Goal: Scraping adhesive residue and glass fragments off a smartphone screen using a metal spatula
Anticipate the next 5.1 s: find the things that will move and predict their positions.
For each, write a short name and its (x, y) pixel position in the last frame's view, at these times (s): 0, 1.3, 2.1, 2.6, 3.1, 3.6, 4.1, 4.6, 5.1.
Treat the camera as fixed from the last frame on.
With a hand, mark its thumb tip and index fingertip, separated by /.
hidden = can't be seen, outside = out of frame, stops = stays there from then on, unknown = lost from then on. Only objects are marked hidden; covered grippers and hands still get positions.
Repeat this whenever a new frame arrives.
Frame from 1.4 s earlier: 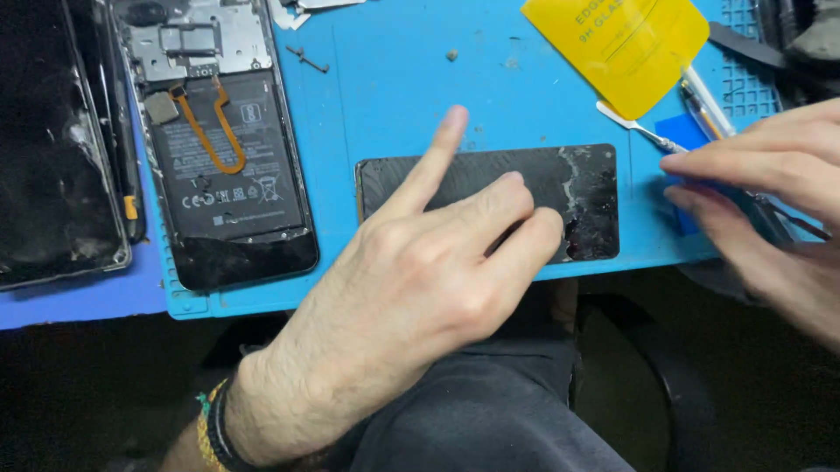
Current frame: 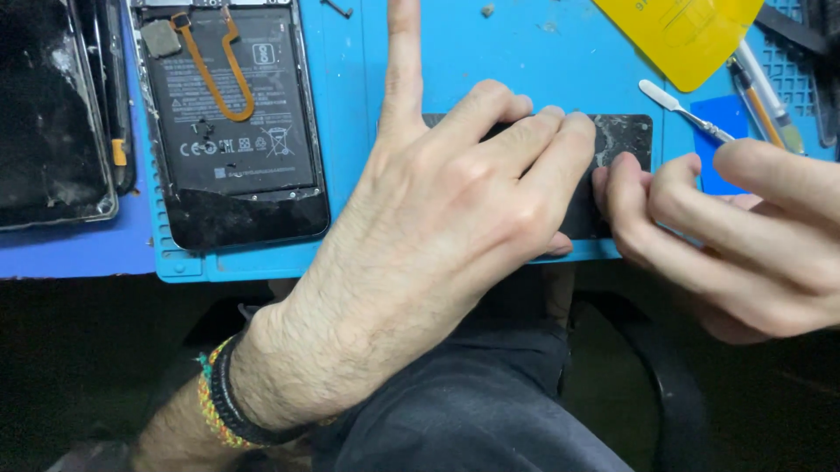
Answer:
left hand: (561, 222)/(544, 151) (544, 143)/(531, 161) (575, 267)/(565, 155) (580, 251)/(606, 138) (584, 256)/(594, 138) (593, 217)/(577, 160) (593, 179)/(567, 176) (600, 170)/(567, 173) (579, 256)/(573, 149)
right hand: (669, 286)/(628, 170) (652, 194)/(612, 163) (677, 267)/(623, 192) (659, 203)/(621, 165) (634, 169)/(636, 163) (644, 164)/(634, 158) (669, 237)/(631, 166) (694, 204)/(641, 168) (723, 152)/(692, 125)

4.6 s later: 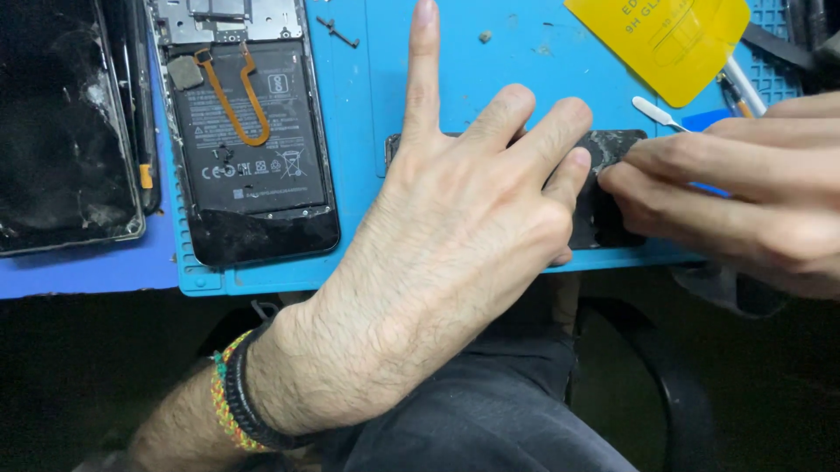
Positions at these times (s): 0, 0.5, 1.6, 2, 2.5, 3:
metal spatula: (673, 123) (673, 123) (673, 123) (673, 123) (728, 151) hidden
left hand: (573, 175)/(544, 179) (561, 255)/(551, 156) (739, 298)/(711, 290) (684, 319)/(612, 271) (458, 43)/(486, 56) (645, 247)/(605, 118)
right hand: (663, 205)/(615, 173) (697, 156)/(669, 132) (677, 269)/(634, 245) (821, 390)/(638, 256) (749, 173)/(737, 127) unknown

